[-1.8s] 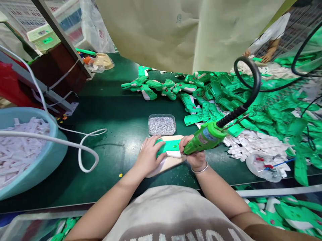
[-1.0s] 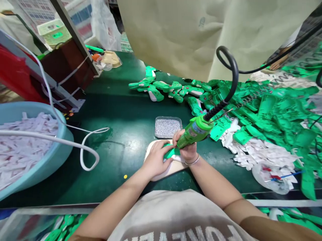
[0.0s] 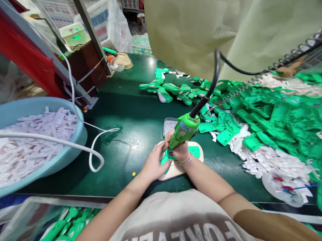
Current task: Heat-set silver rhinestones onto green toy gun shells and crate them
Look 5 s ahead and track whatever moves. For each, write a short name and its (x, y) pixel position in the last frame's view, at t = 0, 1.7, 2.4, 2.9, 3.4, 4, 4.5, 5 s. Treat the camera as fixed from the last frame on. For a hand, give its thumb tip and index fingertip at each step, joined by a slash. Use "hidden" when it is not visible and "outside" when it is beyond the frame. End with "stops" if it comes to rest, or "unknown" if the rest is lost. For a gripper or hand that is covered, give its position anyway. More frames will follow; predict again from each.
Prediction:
green electric screwdriver-style tool: (183, 131) (242, 121) (317, 110) stops
green and white toy gun: (172, 154) (178, 151) hidden hidden hidden hidden hidden hidden
green and white toy gun: hidden hidden hidden (304, 237) (185, 161) (187, 152) stops
left hand: (169, 160)/(168, 143) (174, 163)/(173, 143) (129, 206)/(142, 183) (167, 177)/(170, 169) (184, 158)/(178, 138) (175, 138)/(175, 139) (173, 125)/(175, 128) (179, 144)/(181, 146)
right hand: (183, 144)/(168, 142) (225, 142)/(205, 134) unknown

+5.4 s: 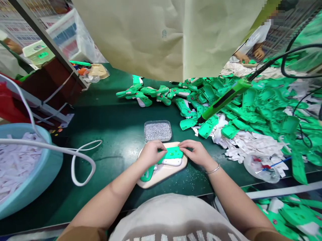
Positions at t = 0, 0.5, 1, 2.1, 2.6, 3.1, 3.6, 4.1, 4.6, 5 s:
green electric screwdriver-style tool: (225, 99) (225, 99) (225, 99) (225, 99) (225, 99) (225, 99) (225, 99) (247, 113) (211, 125) (215, 124)
left hand: (163, 151)/(166, 153) (158, 139)/(160, 140) (154, 131)/(155, 133) (163, 161)/(168, 157) (156, 131)/(158, 134) (150, 131)/(153, 130) (150, 163)/(150, 164) (157, 136)/(159, 136) (156, 132)/(157, 134) (143, 157)/(144, 159)
right hand: (179, 148)/(177, 150) (180, 149)/(178, 152) (162, 130)/(160, 132) (173, 141)/(169, 140) (162, 131)/(160, 134) (155, 154)/(156, 159) (151, 151)/(153, 154) (223, 124)/(224, 117) (204, 140)/(189, 133) (215, 140)/(194, 130)

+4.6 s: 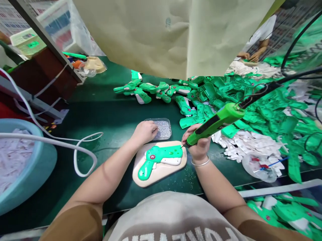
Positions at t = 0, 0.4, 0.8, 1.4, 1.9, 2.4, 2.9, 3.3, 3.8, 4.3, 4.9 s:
green electric screwdriver-style tool: (214, 125) (216, 123) (200, 131) (201, 157) (170, 144) (175, 157) (152, 147) (118, 146) (120, 174) (112, 203) (265, 118)
green and white toy gun: (159, 156) (159, 156) (159, 155) (160, 155) (160, 155) (160, 155) (158, 156) (157, 158) (155, 164) (156, 165) (162, 153)
left hand: (156, 130)/(156, 132) (142, 155)/(143, 157) (143, 173)/(146, 175) (146, 175)/(145, 173) (145, 173)/(146, 171) (146, 174)/(146, 171) (146, 174)/(147, 171) (146, 176)/(148, 173) (145, 179)/(147, 167) (145, 179)/(146, 178) (148, 163)/(152, 148)
right hand: (207, 140)/(190, 132) (219, 140)/(196, 130) (196, 143)/(185, 139) (195, 167)/(182, 156) (177, 151)/(168, 144) (181, 162)/(168, 151) (168, 160)/(156, 148) (151, 157)/(146, 149) (152, 176)/(146, 164) (138, 196)/(136, 182) (227, 146)/(225, 142)

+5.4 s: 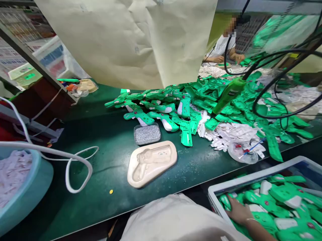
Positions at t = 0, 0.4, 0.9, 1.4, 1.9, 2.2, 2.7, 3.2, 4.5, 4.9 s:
green and white toy gun: hidden hidden (129, 160) (115, 176) (123, 161) (143, 139) (151, 158) stops
green and white toy gun: (167, 122) (167, 122) (167, 122) (152, 113) (145, 109) stops

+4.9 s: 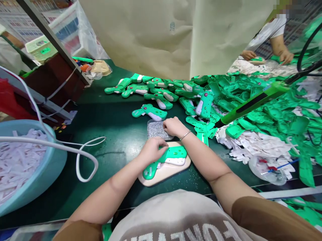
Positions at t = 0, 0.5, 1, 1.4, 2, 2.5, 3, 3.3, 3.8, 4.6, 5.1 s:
green electric screwdriver-style tool: (252, 104) (252, 104) (252, 104) (252, 104) (252, 104) (252, 104) (252, 104) (252, 104) (252, 104) (252, 104) (215, 123)
left hand: (165, 146)/(168, 148) (161, 126)/(162, 128) (166, 155)/(168, 157) (168, 157)/(171, 159) (164, 144)/(167, 142) (158, 132)/(159, 132) (154, 132)/(158, 132) (152, 161)/(153, 163) (153, 164)/(150, 155) (161, 130)/(162, 131) (155, 135)/(157, 136)
right hand: (165, 127)/(164, 129) (171, 126)/(167, 127) (183, 152)/(183, 154) (183, 160)/(180, 162) (176, 157)/(174, 160) (168, 149)/(167, 151) (167, 134)/(166, 136) (164, 126)/(163, 128) (157, 146)/(154, 149) (246, 130)/(255, 117) (204, 135)/(197, 130)

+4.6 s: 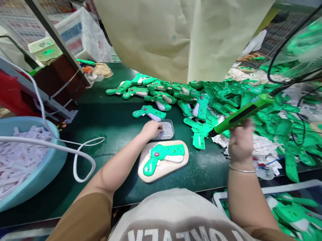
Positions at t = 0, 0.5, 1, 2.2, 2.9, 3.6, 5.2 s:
green electric screwdriver-style tool: (241, 114) (210, 120) (202, 127) (186, 127) (176, 129) (171, 141) (247, 107)
green and white toy gun: (162, 153) (162, 153) (163, 153) (161, 154) (158, 156) (155, 161) hidden
left hand: (160, 130)/(161, 131) (155, 134)/(157, 135) (146, 167)/(149, 169) (149, 173)/(151, 171) (146, 178)/(152, 172) (146, 180)/(153, 172) unknown
right hand: (236, 127)/(244, 116) (201, 131)/(194, 128) (194, 136)/(188, 133) (178, 142)/(173, 137) (163, 148)/(157, 141) (155, 158)/(153, 152) unknown

